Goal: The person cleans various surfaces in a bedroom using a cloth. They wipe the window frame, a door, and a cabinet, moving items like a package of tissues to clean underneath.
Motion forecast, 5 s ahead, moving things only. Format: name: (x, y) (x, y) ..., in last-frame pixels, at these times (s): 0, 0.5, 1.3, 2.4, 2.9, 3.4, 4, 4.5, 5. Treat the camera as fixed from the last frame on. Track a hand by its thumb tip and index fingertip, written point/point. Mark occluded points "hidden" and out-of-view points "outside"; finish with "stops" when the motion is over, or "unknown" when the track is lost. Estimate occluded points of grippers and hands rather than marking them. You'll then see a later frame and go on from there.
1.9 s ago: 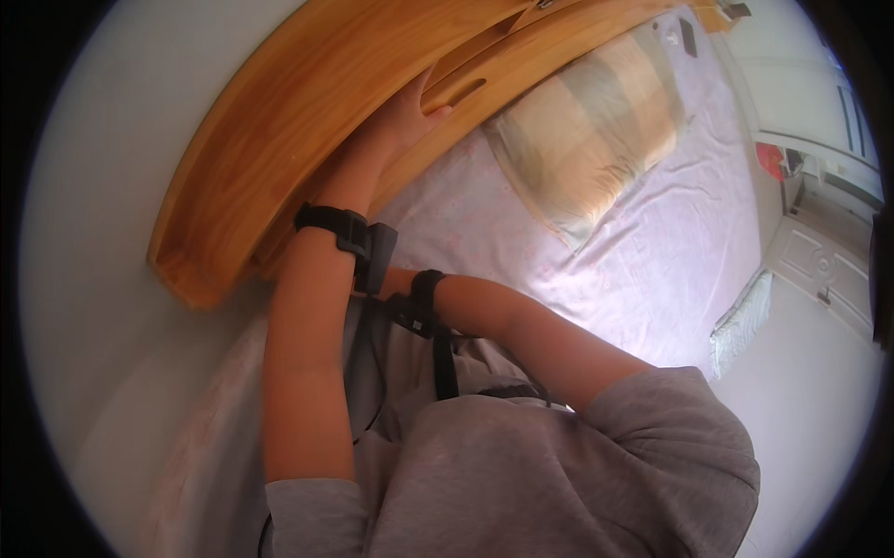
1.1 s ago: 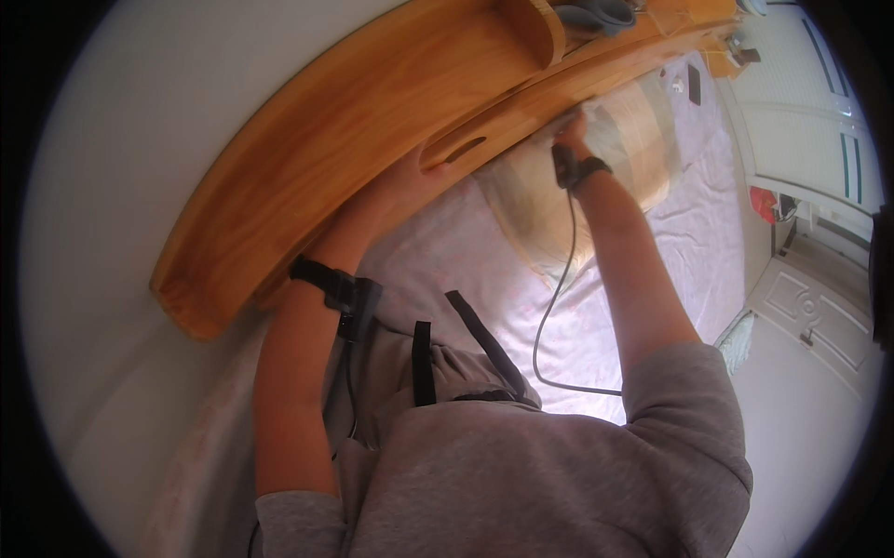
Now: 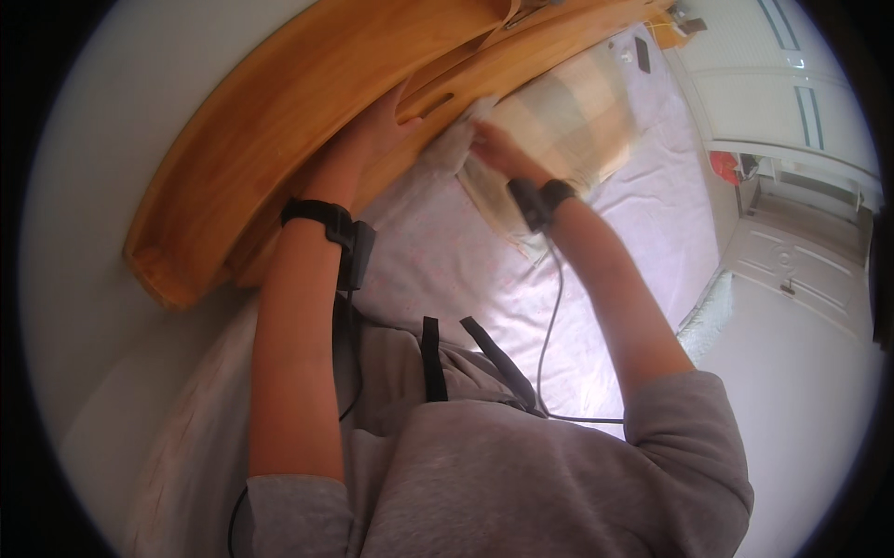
light gray cleaning cloth: (455, 142) (426, 130) (525, 328) (585, 454) outside (514, 538) outside outside outside
left hand: (416, 117)/(412, 63) (417, 97)/(405, 50) (395, 97)/(389, 59) (578, 451)/(584, 440) (561, 468)/(557, 458) (556, 479)/(552, 470) outside outside outside
right hand: (469, 119)/(463, 119) (416, 131)/(444, 115) (525, 334)/(530, 314) (593, 469)/(593, 455) (510, 541)/(512, 555) (514, 524)/(526, 531) outside outside outside

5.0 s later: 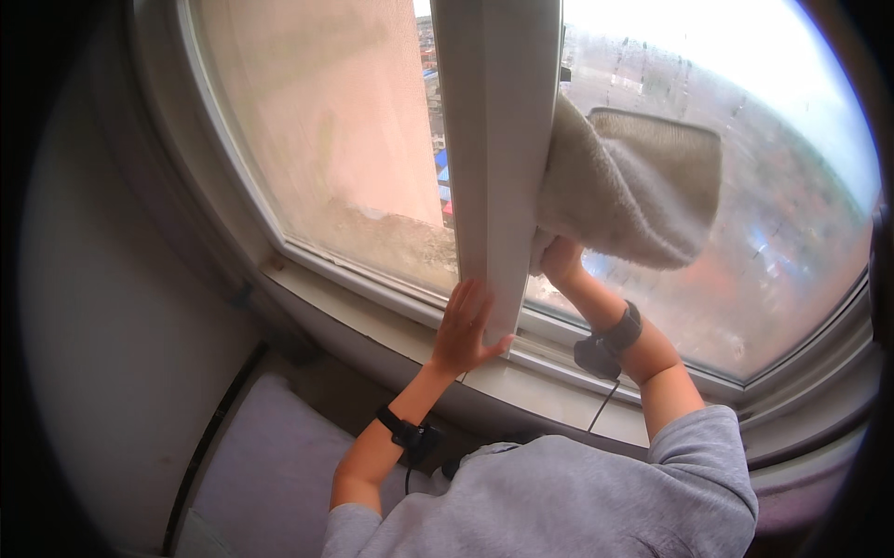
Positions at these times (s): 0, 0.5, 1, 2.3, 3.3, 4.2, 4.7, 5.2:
light gray cleaning cloth: (622, 186) (587, 262) (532, 156) (483, 328) (462, 319) (564, 353) outside (580, 243)
left hand: (510, 337)/(493, 289) (522, 339)/(511, 303) (515, 336)/(522, 305) (447, 350)/(444, 342) (427, 324)/(429, 307) (487, 331)/(489, 314) (490, 323)/(497, 303) (497, 190)/(457, 120)
right hand: (539, 206)/(544, 177) (534, 300)/(532, 266) (554, 180)/(529, 141) (496, 370)/(469, 346) (474, 355)/(445, 321) (549, 382)/(544, 356) (636, 57)/outside (534, 271)/(511, 258)

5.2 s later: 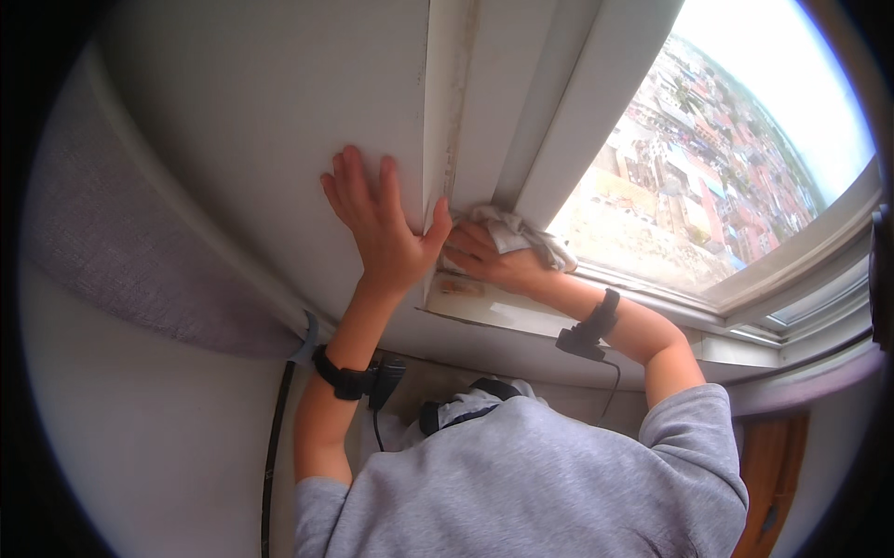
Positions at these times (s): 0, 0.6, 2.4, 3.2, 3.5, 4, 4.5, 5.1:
light gray cleaning cloth: (510, 237) (582, 50) (551, 309) (669, 321) (667, 323) (576, 336) (689, 342) (621, 345)
left hand: (430, 207)/(393, 171) (415, 214)/(382, 179) (509, 297)/(522, 300) (558, 312)/(573, 292) (551, 312)/(569, 290) stops
right hand: (471, 256)/(452, 245) outside (530, 332)/(528, 305) (662, 337)/(674, 314) (660, 340)/(674, 319) (566, 355)/(568, 327) (691, 346)/(694, 332) (615, 360)/(612, 337)

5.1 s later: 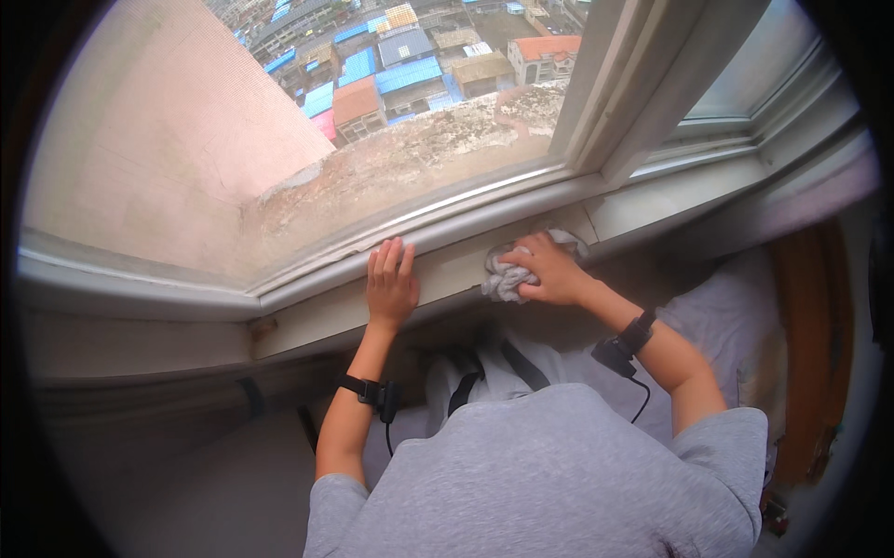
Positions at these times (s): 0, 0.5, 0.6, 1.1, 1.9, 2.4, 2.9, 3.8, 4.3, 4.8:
light gray cleaning cloth: (524, 265) (449, 278) (445, 277) (353, 307) (403, 279) (310, 326) (341, 312) (673, 215) (636, 220) (635, 220)
left hand: (405, 273)/(410, 244) (335, 311)/(328, 294) (303, 328)/(293, 314) (288, 319)/(283, 308) (288, 322)/(283, 310) (292, 324)/(287, 308) (308, 315)/(303, 298) (499, 285)/(506, 251) (500, 287)/(504, 251) (604, 237)/(619, 213)
right hand: (524, 287)/(505, 261) (456, 295)/(425, 280) (457, 294)/(424, 279) (366, 319)/(337, 307) (409, 288)/(390, 267) (321, 339)/(299, 323) (350, 332)/(323, 316) (664, 206)/(677, 190) (628, 219)/(640, 199) (631, 235)/(636, 201)

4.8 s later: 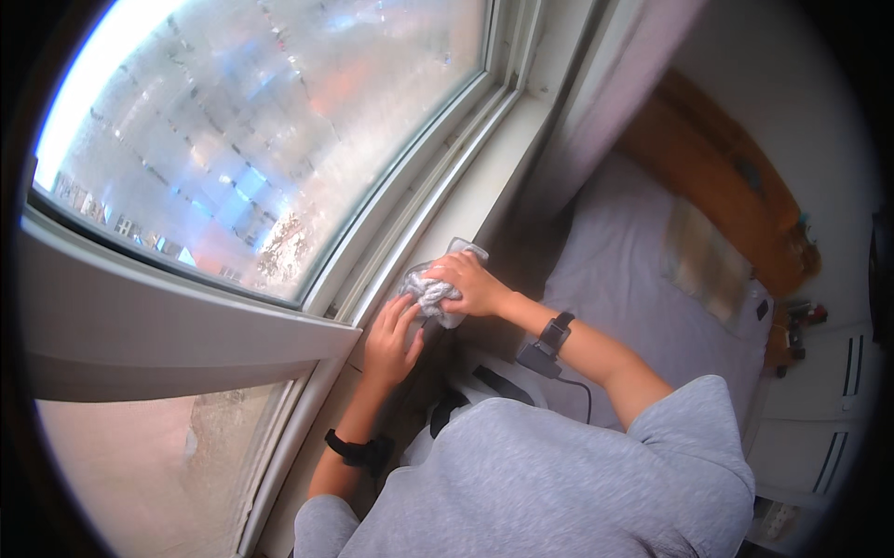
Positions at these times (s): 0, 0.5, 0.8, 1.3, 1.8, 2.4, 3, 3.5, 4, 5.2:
light gray cleaning cloth: (440, 286) (537, 131) (539, 121) (505, 187) (368, 378) (298, 499) (298, 544) outside outside outside
left hand: (418, 331)/(416, 305) (441, 324)/(432, 282) (442, 319)/(432, 277) (444, 313)/(432, 283) (348, 466)/(321, 455) (317, 538)/(299, 539) (296, 547)/(288, 545) outside outside outside
right hand: (446, 299)/(430, 270) (532, 129)/(540, 115) (539, 124)/(545, 108) (505, 190)/(503, 168) (378, 386)/(351, 372) (312, 496)/(288, 503) (301, 542)/(284, 540) outside outside outside

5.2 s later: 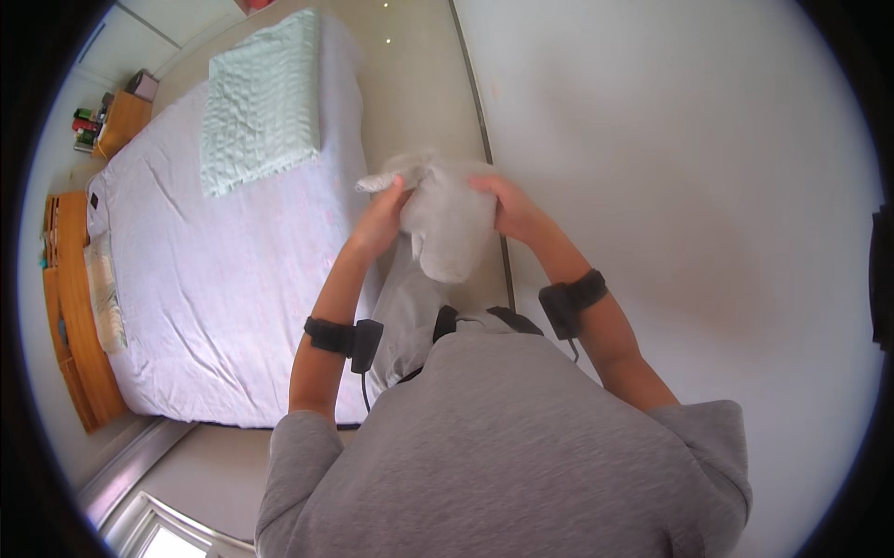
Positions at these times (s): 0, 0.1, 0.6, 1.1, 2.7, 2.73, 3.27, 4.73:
light gray cleaning cloth: (441, 213) (429, 170) (422, 61) outside hidden hidden hidden hidden
left hand: (398, 174)/(422, 172) (405, 143)/(420, 142) (392, 65)/(378, 42) outside outside outside outside outside
right hand: (472, 180)/(449, 180) (462, 145)/(443, 148) (418, 55)/(420, 69) outside unknown

